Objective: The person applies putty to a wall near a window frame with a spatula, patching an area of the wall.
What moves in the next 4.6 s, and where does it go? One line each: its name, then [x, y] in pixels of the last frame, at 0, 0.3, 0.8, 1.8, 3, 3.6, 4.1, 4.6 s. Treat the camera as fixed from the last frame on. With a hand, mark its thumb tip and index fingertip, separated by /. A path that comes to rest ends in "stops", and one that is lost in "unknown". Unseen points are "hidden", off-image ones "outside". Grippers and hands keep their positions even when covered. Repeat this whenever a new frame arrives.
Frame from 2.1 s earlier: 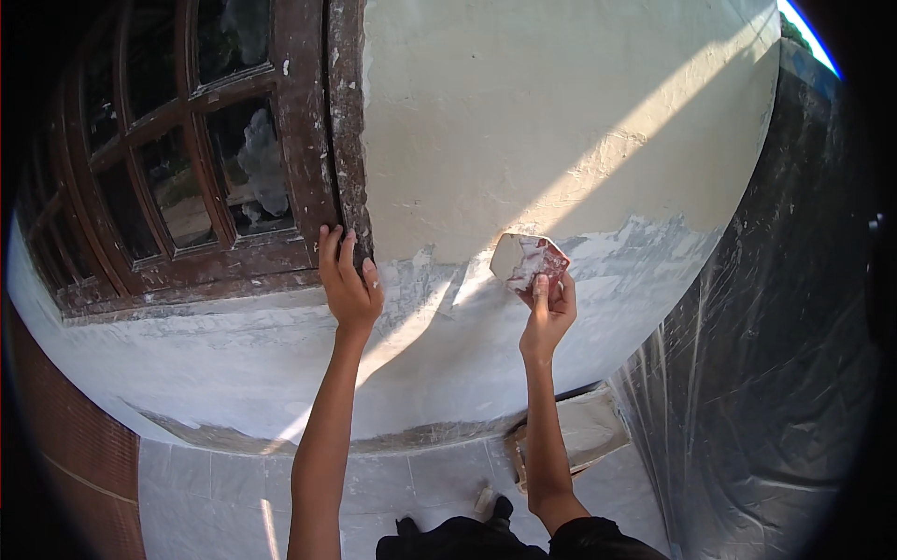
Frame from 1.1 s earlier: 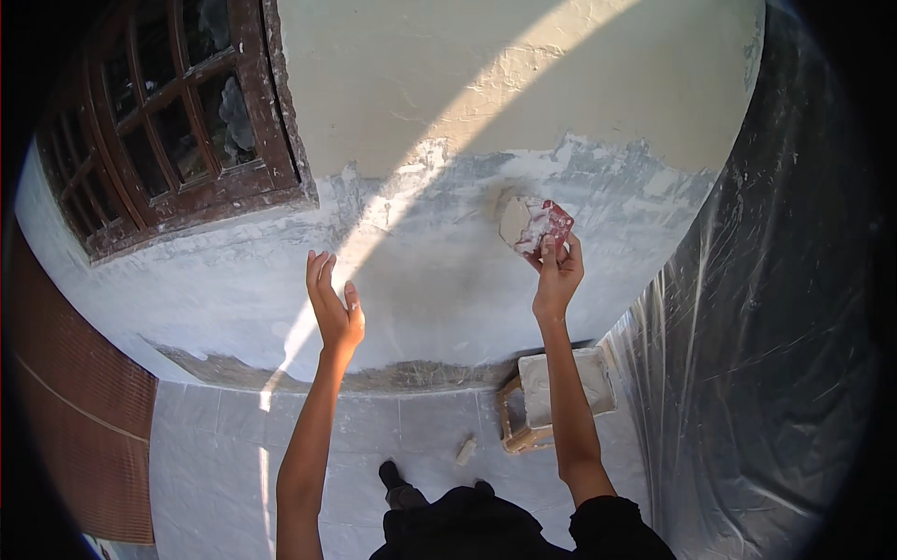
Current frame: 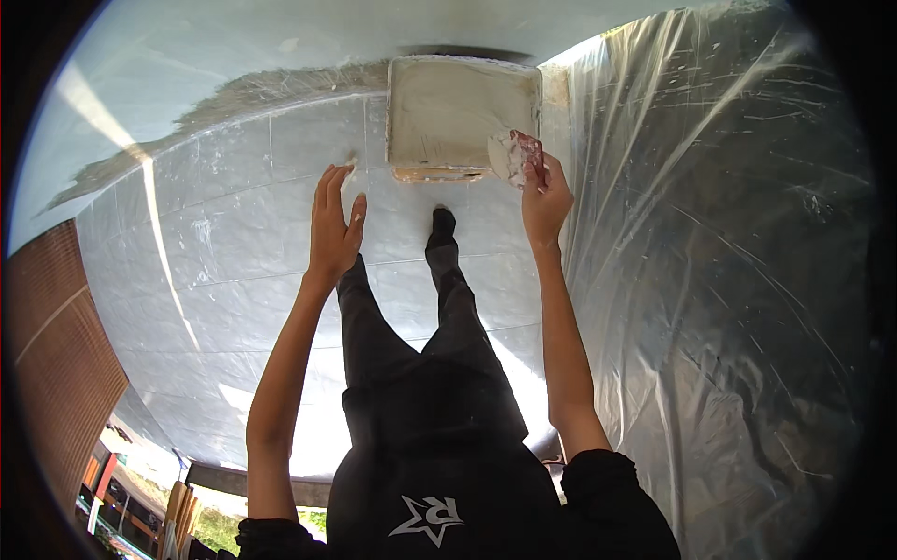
red putty spatula: [516, 157] [489, 144] [467, 135] [456, 155] hidden hidden hidden hidden
left hand: [362, 194]/[349, 164] [401, 182]/[386, 158] [412, 169]/[385, 140] [415, 171]/[388, 138] [95, 182]/[77, 154] unknown
right hand: [531, 165]/[537, 154] [499, 145]/[497, 136] [476, 136]/[474, 127] [468, 151]/[461, 144] unknown

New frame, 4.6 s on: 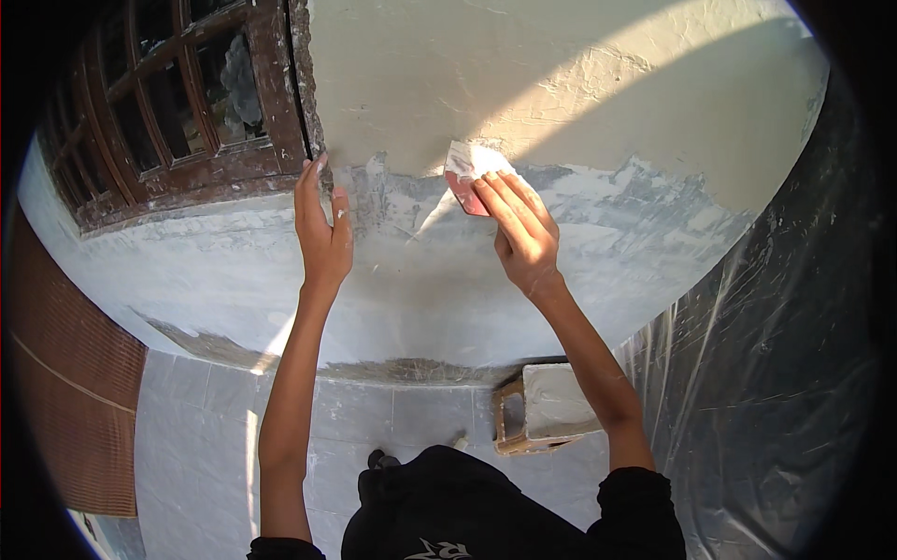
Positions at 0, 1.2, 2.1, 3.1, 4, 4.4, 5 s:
red putty spatula: [476, 175] [449, 188] [449, 216] [477, 150] [470, 157] [477, 154] [504, 152]
left hand: [343, 187]/[327, 158] [335, 170]/[306, 145] [341, 170]/[313, 148] [344, 168]/[316, 148] [347, 167]/[320, 147] [336, 155]/[308, 133] [335, 158]/[305, 136]
right hand: [502, 202]/[484, 181] [445, 219]/[438, 209] [458, 246]/[443, 233] [495, 161]/[496, 139] [491, 166]/[487, 144] [497, 163]/[496, 137] [526, 163]/[534, 144]

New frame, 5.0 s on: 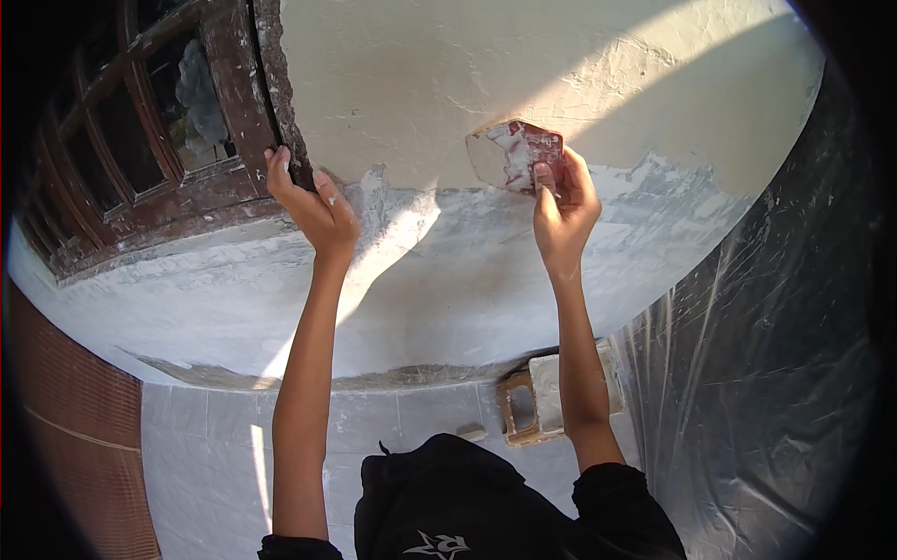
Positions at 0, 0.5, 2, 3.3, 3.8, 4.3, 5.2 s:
red putty spatula: [516, 155] [543, 155] [505, 164] [487, 178] [523, 169] [552, 166] [577, 171]
right hand: [541, 167]/[549, 146] [556, 170]/[566, 149] [527, 178]/[538, 160] [515, 191]/[526, 169] [546, 185]/[557, 164] [566, 180]/[574, 159] [588, 186]/[599, 171]

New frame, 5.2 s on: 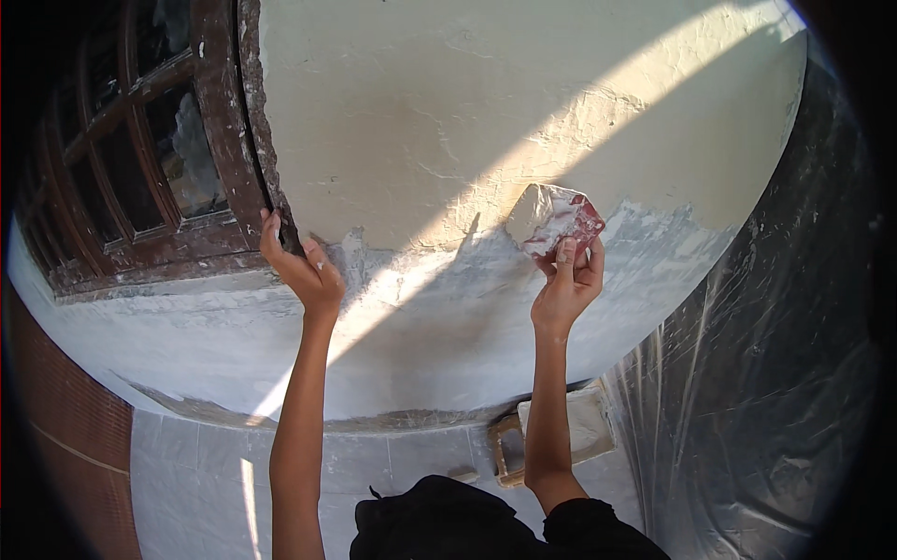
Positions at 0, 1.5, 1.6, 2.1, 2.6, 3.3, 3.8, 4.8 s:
red putty spatula: [555, 223] [511, 221] [544, 213] [526, 218] [535, 221] [491, 216] [499, 204] [468, 222]
right hand: [566, 237]/[577, 220] [535, 232]/[543, 211] [553, 227]/[561, 209] [544, 231]/[549, 212] [557, 234]/[567, 217] [517, 229]/[530, 209] [517, 213]/[530, 195] [491, 235]/[502, 213]

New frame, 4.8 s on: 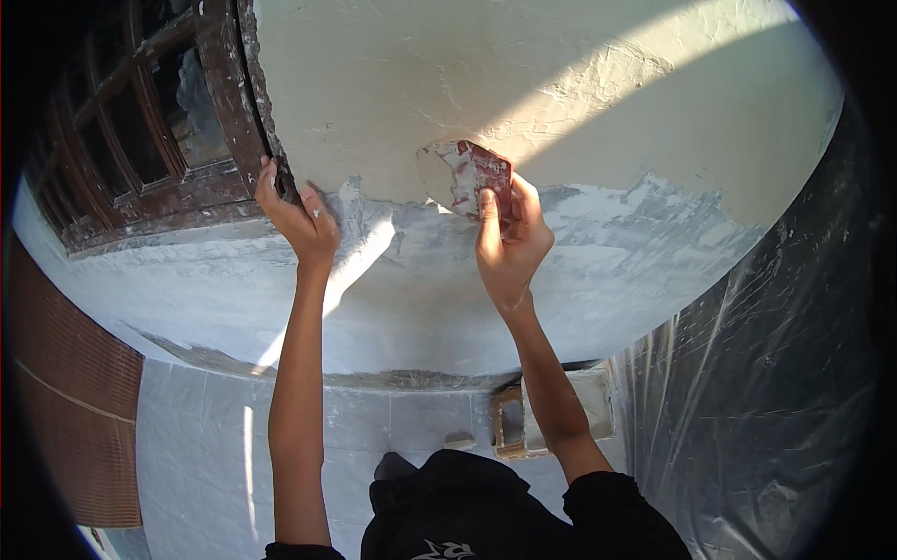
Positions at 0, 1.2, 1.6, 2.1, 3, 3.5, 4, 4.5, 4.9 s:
red putty spatula: [468, 178] [554, 167] [623, 252] [658, 341] [582, 423] [566, 423] [559, 435] stops
left hand: [306, 188]/[269, 163] [325, 222]/[291, 187] [368, 283]/[345, 240] [521, 377]/[510, 352] [532, 452]/[516, 441] [537, 453]/[514, 433] unknown
right hand: [492, 193]/[506, 171] [569, 177]/[579, 163] [638, 272]/[646, 258] [674, 348]/[676, 334] [588, 423]/[588, 415] [572, 424]/[570, 418] [569, 434]/[564, 429] stops

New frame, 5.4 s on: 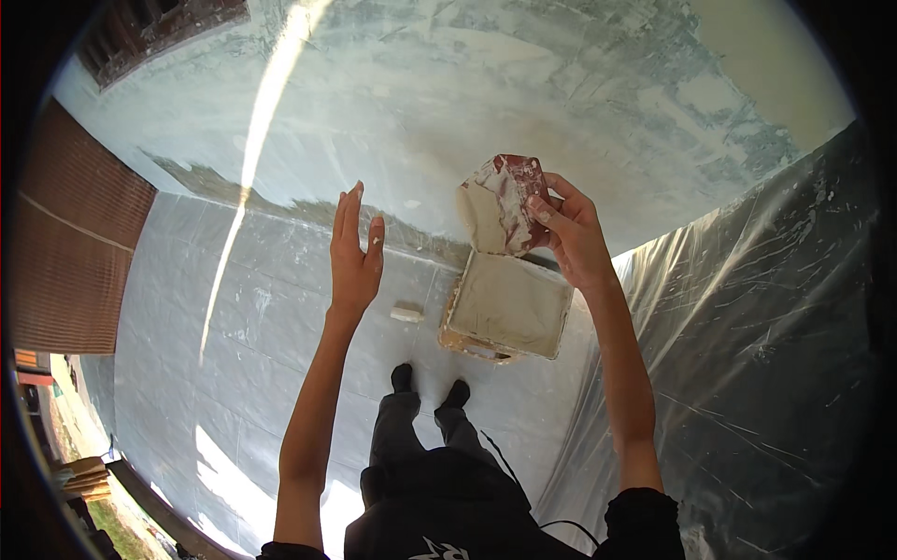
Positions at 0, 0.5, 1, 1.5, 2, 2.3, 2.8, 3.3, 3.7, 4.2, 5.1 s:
red putty spatula: [506, 204] [423, 45] [384, 18] outside outside [394, 1] [408, 11] [407, 20] [389, 37] outside outside
left hand: [379, 219]/[360, 187] [237, 96]/[230, 64] [213, 37]/[220, 12] [259, 7]/outside [271, 4]/outside outside [281, 1]/outside [277, 4]/outside [286, 6]/outside outside outside
right hand: [530, 196]/[519, 179] [464, 34]/[455, 23] [410, 5]/[412, 2] outside [383, 24]/[369, 5] [385, 30]/[372, 15] [400, 36]/[387, 22] [399, 46]/[386, 28] [392, 66]/[375, 44] outside outside

